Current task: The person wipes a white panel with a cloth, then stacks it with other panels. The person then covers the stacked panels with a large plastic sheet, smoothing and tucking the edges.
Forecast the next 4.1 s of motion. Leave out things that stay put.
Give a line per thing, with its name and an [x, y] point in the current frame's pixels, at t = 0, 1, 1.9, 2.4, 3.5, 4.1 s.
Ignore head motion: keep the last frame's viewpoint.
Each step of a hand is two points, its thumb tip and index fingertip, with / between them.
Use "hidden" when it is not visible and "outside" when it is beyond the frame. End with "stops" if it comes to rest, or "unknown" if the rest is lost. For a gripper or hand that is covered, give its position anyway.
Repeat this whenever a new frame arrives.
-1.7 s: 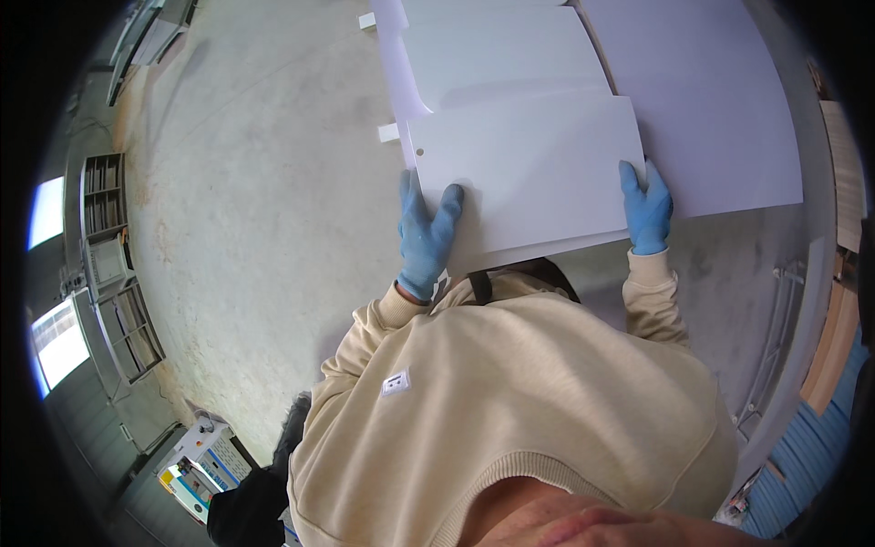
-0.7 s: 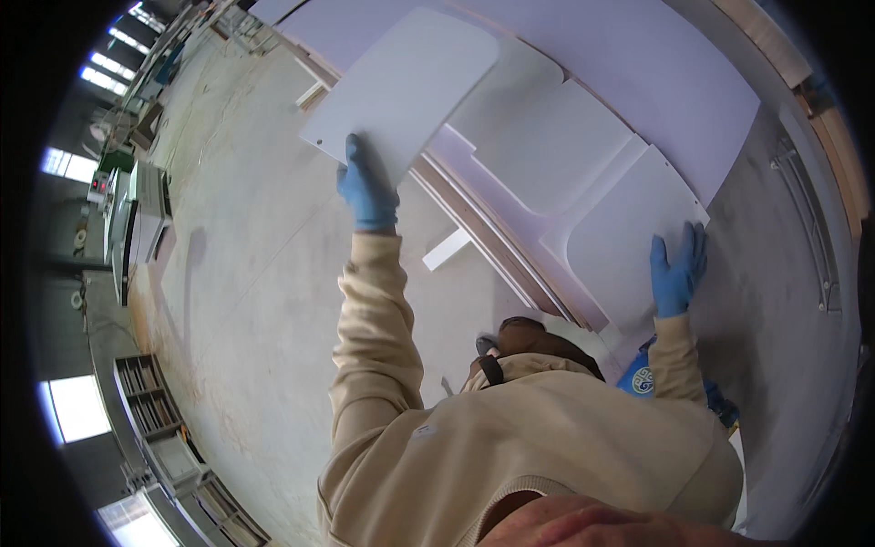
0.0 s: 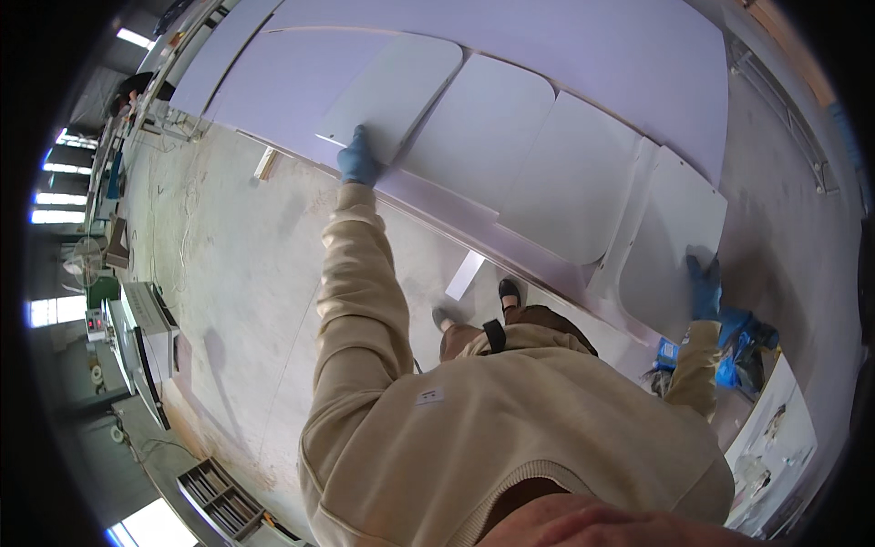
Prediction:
white panel with drilled holes: [670, 243] [664, 245] [394, 91] [348, 93] [325, 76] [325, 76]
white panel with drilled holes: hidden hidden [641, 219] [641, 219] [664, 248] [450, 54]
left hand: [359, 125]/[367, 131] [528, 252]/[557, 196] [321, 111]/[335, 102] [296, 99]/[303, 99] [597, 222]/[612, 209] [389, 108]/[408, 88]
right hand: [691, 257]/[706, 249] [692, 255]/[700, 256] [477, 86]/[473, 88] [567, 182]/[573, 172] [702, 303]/[711, 295] [545, 128]/[557, 118]

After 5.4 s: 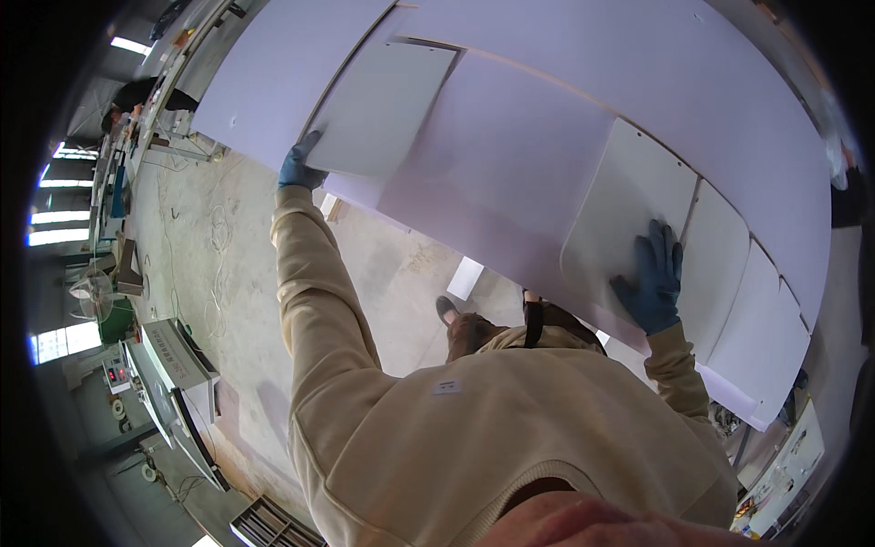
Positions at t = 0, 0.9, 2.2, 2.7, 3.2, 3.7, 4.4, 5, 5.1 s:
white panel with drilled holes: [626, 216] [626, 216] [623, 214] [563, 229] [468, 199] [372, 137] [383, 140] [385, 103] [385, 103]
large translucent plastic sheet: [802, 429] [802, 429] [802, 429] [802, 429] [802, 429] [802, 429] [460, 100] [577, 23] [577, 23]
left hand: [308, 133]/[318, 132] [414, 135]/[394, 93] [488, 187]/[482, 143] [535, 236]/[520, 175] [447, 162]/[437, 145] [330, 106]/[336, 99] [382, 114]/[363, 88] [423, 82]/[414, 72] [472, 91]/[464, 76]
right hand: [618, 277]/[641, 239] [620, 247]/[652, 226] [601, 241]/[638, 222] [584, 240]/[627, 233] [500, 211]/[533, 190] [382, 155]/[397, 139] [395, 162]/[416, 133] [567, 162]/[618, 147] [598, 140]/[645, 129]

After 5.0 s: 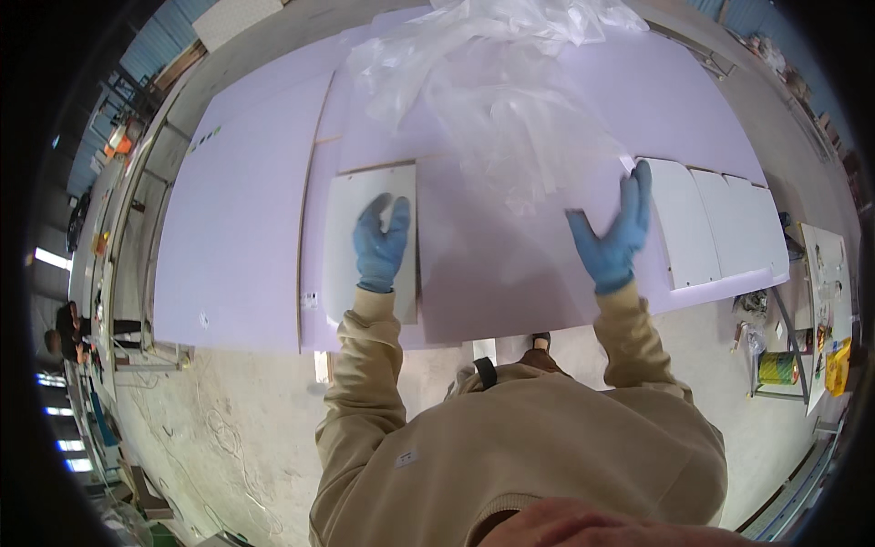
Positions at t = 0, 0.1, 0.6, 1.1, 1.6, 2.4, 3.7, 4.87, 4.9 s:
large translucent plastic sheet: [499, 96] [499, 96] [539, 90] [519, 169] [511, 272] [431, 308] [251, 288] [175, 249] [174, 246]
left hand: [404, 205]/[385, 200] [451, 194]/[430, 184] [542, 195]/[534, 179] [383, 342]/[399, 316] [428, 372]/[435, 353] [534, 282]/[548, 279] [169, 266]/[170, 260] [168, 223]/[169, 221] [168, 223]/[169, 222]
right hand: [569, 212]/[606, 180] [565, 181]/[594, 152] [539, 260]/[535, 253] [580, 244]/[580, 223] [605, 255]/[597, 243] [607, 324]/[609, 306] [234, 359]/[230, 356] [183, 327]/[183, 320] [182, 328]/[182, 321]

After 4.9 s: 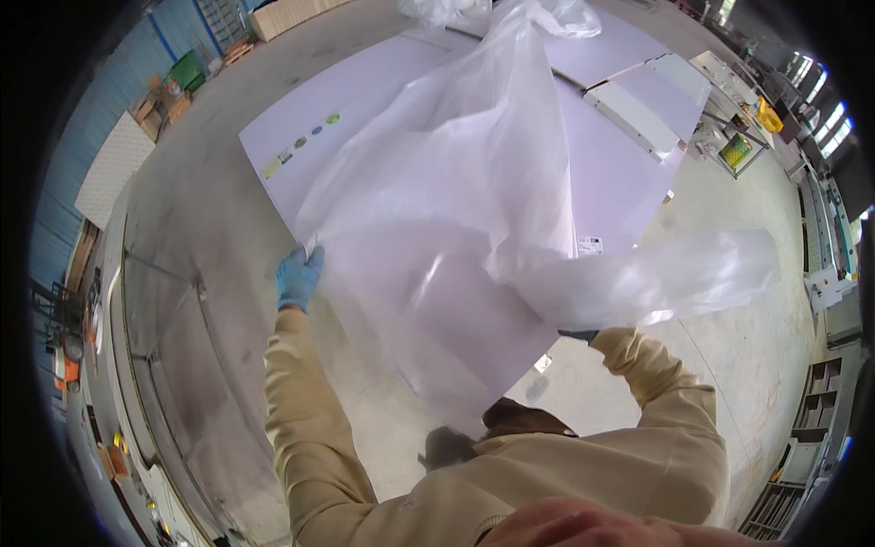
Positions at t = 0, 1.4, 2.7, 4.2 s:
large translucent plastic sheet: [458, 198] [439, 209] [287, 187] [331, 99]
left hand: [320, 249]/[306, 258] [269, 254]/[264, 259] [192, 209]/[190, 213] [264, 157]/[269, 133]
right hand: [552, 299]/[544, 291] [485, 334]/[484, 326] [262, 281]/[271, 268] [327, 195]/[349, 189]

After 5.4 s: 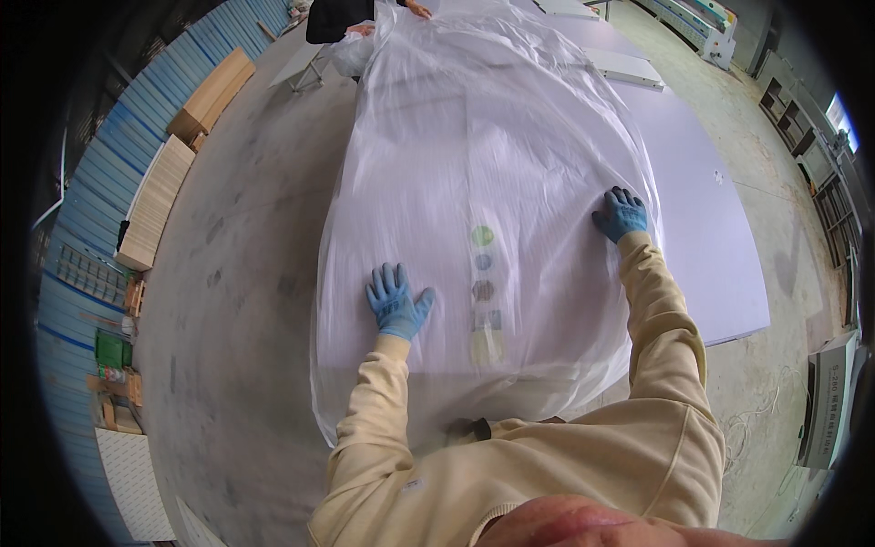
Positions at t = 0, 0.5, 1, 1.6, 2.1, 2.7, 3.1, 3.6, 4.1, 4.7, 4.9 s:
large translucent plastic sheet: [485, 198] [494, 192] [495, 178] [499, 179] [479, 174] [439, 237] [447, 242] [453, 236] [462, 212] [429, 257] [425, 225]
left hand: [430, 290]/[399, 263] [439, 264]/[406, 240] [436, 246]/[404, 225] [431, 290]/[399, 262] [440, 251]/[408, 228] [405, 314]/[375, 286] [469, 359]/[459, 314] [493, 376]/[494, 328] [501, 384]/[506, 340] [493, 381]/[489, 364] [465, 374]/[452, 362]
right hand: [598, 212]/[608, 191] [597, 247]/[610, 217] [604, 211]/[617, 188] [612, 261]/[629, 234] [604, 203]/[619, 181] [607, 281]/[618, 251] [550, 330]/[558, 290] [550, 324]/[558, 288] [549, 331]/[558, 291] [446, 354]/[441, 327] [448, 356]/[435, 331]

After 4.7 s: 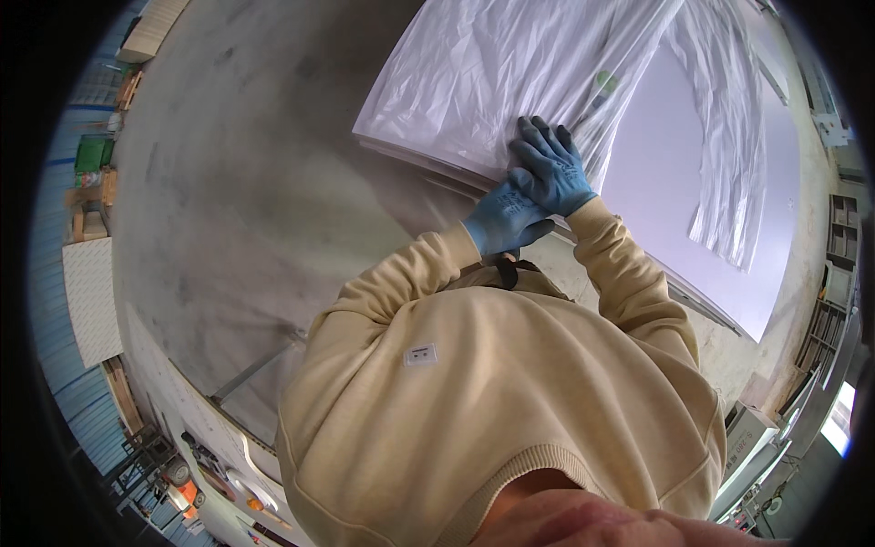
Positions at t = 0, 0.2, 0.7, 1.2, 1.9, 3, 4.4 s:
large translucent plastic sheet: [547, 68] [568, 37] outside [608, 24] [539, 50] [481, 27] [461, 16]
left hand: [551, 227]/[556, 206] [542, 205]/[536, 185] [419, 136]/[391, 97] [417, 137]/[386, 99] [395, 133]/[364, 118] [379, 141]/[372, 129] [429, 122]/[443, 135]
right hand: [514, 174]/[517, 144] [513, 178]/[510, 145] [542, 163]/[554, 130] [658, 227]/[678, 235] [463, 168]/[459, 122] [382, 133]/[372, 108] [384, 126]/[375, 116]

